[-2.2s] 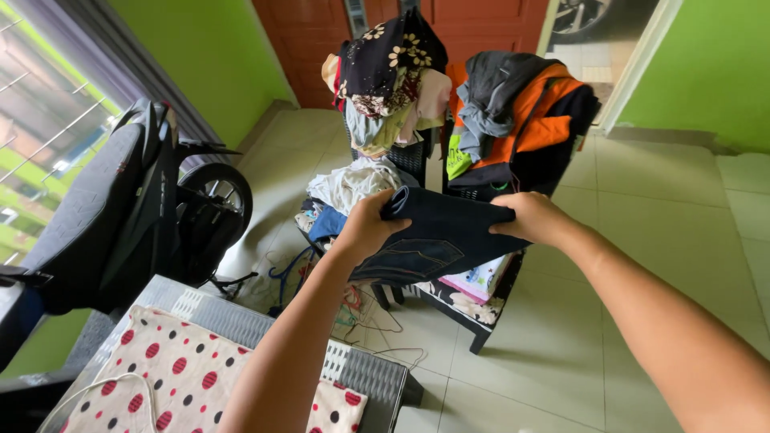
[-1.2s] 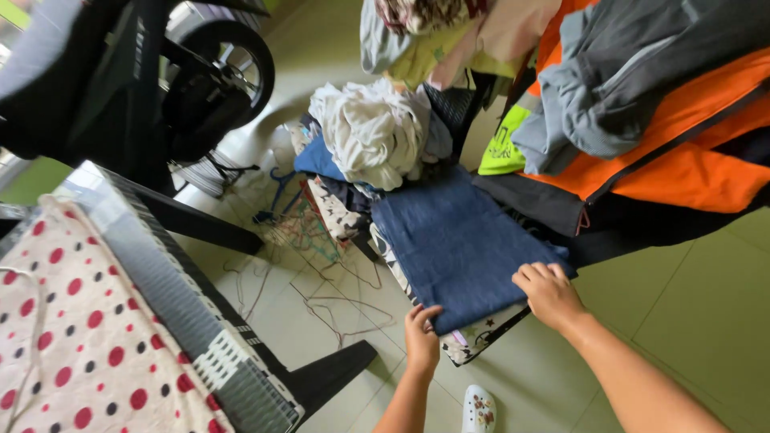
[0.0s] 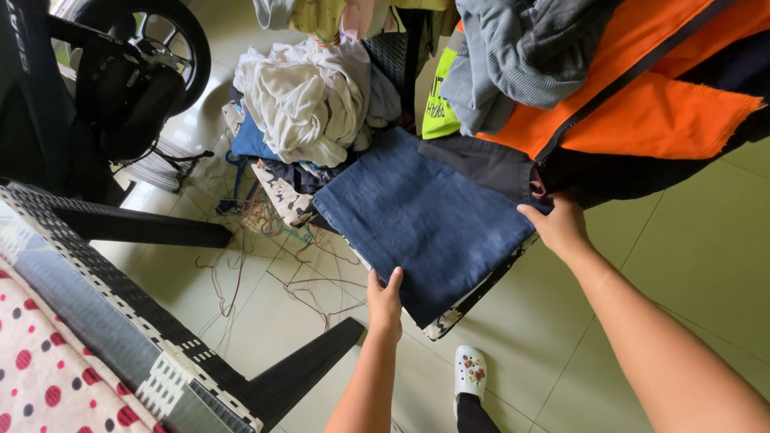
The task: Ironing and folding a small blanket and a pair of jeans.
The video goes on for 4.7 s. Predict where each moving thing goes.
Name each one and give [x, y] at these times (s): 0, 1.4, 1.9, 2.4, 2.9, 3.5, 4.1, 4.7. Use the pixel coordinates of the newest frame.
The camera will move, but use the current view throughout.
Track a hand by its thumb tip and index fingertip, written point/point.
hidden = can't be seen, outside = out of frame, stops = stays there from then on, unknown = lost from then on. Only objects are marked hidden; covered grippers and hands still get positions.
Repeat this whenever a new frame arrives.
folded blue jeans: [423, 221] [439, 245] [439, 245] [439, 245] [439, 245] [439, 245] [439, 245] hidden
dark shorts with grey waistband: [520, 51] [520, 51] outside outside hidden hidden hidden outside
left hand: [398, 271]/[389, 265] [412, 193]/[390, 181] [453, 92]/[442, 80] outside unknown
right hand: [520, 209]/[536, 189] [470, 149]/[470, 119] [491, 84]/outside outside unknown

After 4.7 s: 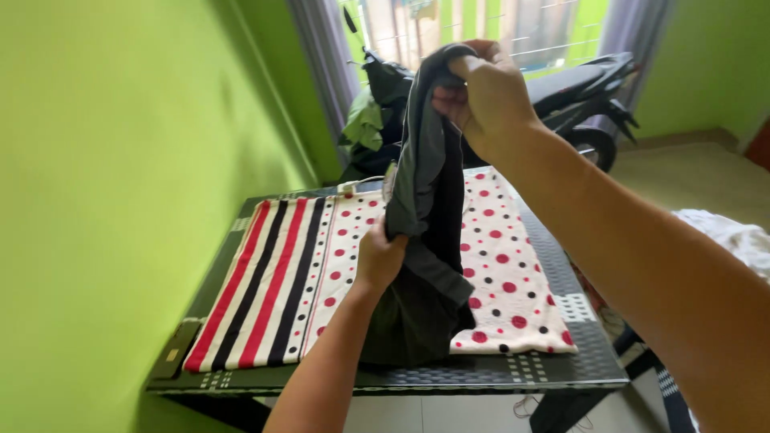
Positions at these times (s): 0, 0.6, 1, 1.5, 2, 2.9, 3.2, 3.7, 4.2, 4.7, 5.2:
dark shorts with grey waistband: [423, 235] [366, 222] [332, 218] [275, 178] [276, 163] [304, 178] [302, 176] [288, 167] [267, 139] [335, 212] [311, 217]
left hand: [404, 231]/[396, 216] [284, 229]/[277, 208] [232, 243]/[243, 251] [184, 132]/[173, 119] [142, 121]/[148, 122] [184, 163]/[193, 152] [175, 146]/[186, 139] [166, 146]/[177, 143] [132, 130]/[127, 127] [249, 169]/[241, 171] [307, 151]/[298, 148]
right hand: [457, 57]/[459, 46] [396, 102]/[393, 94] [386, 91]/[381, 88] [416, 120]/[422, 107] [412, 90]/[414, 82] [409, 88]/[409, 87] [417, 91]/[421, 88] [404, 82]/[406, 69] [431, 65]/[432, 58] [389, 115]/[398, 110] [306, 156]/[307, 148]

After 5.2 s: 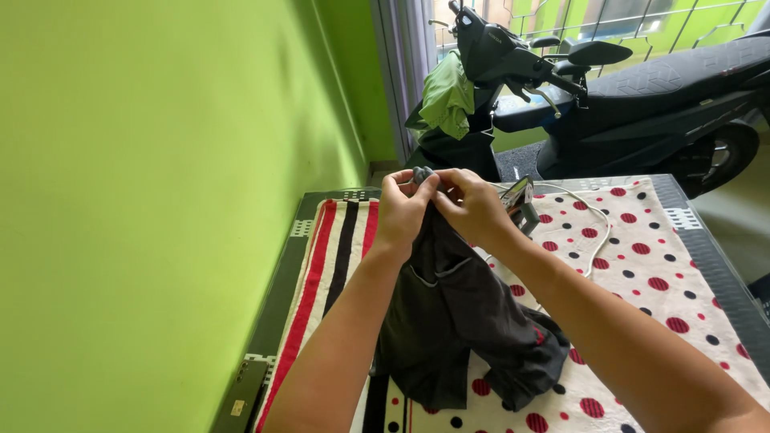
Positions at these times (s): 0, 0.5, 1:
dark shorts with grey waistband: [455, 307] [432, 257] [388, 191]
left hand: [432, 180]/[414, 171] [375, 150]/[397, 121] [294, 50]/[297, 17]
right hand: [433, 191]/[433, 175] [483, 206]/[469, 204] [443, 253]/[434, 266]

